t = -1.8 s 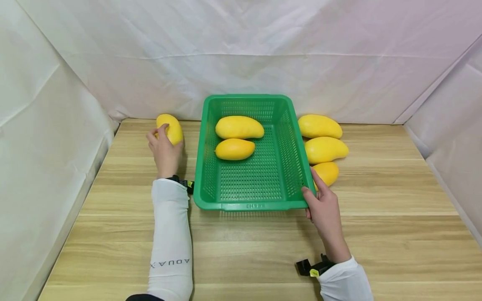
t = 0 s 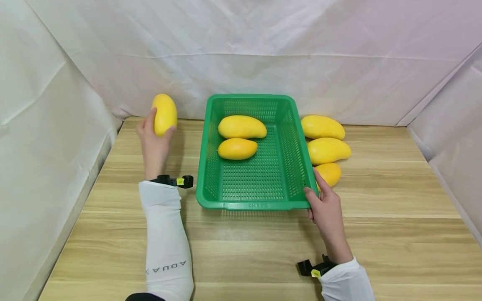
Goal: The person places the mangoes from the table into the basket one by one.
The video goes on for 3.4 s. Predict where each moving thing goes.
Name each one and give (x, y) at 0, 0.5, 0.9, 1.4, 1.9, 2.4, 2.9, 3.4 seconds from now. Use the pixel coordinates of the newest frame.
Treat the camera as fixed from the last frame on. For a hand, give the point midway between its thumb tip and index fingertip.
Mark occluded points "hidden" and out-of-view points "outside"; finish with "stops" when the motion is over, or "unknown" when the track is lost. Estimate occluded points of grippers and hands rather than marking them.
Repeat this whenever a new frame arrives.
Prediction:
large yellow mango: (164, 115) (145, 96) (151, 87) (170, 86) (189, 87) (219, 92) (233, 99) (248, 109)
left hand: (162, 116) (144, 102) (150, 94) (169, 94) (194, 96) (224, 103) (238, 109) (251, 117)

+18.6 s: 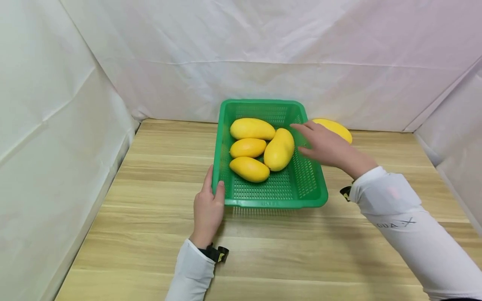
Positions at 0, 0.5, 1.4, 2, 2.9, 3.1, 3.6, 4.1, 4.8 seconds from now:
large yellow mango: hidden (332, 150) (332, 151) (331, 150) (334, 151) (335, 151) (336, 146) (340, 143) (318, 142)

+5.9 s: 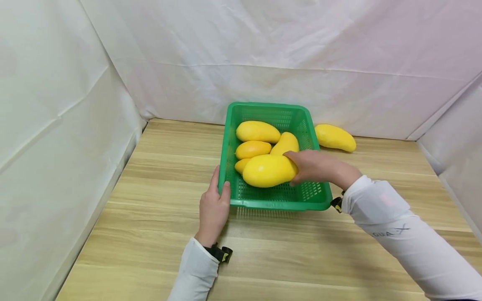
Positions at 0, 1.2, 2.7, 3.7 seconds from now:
large yellow mango: (270, 171) (256, 185) stops
right hand: (287, 172) (274, 188) (275, 189) (279, 161)

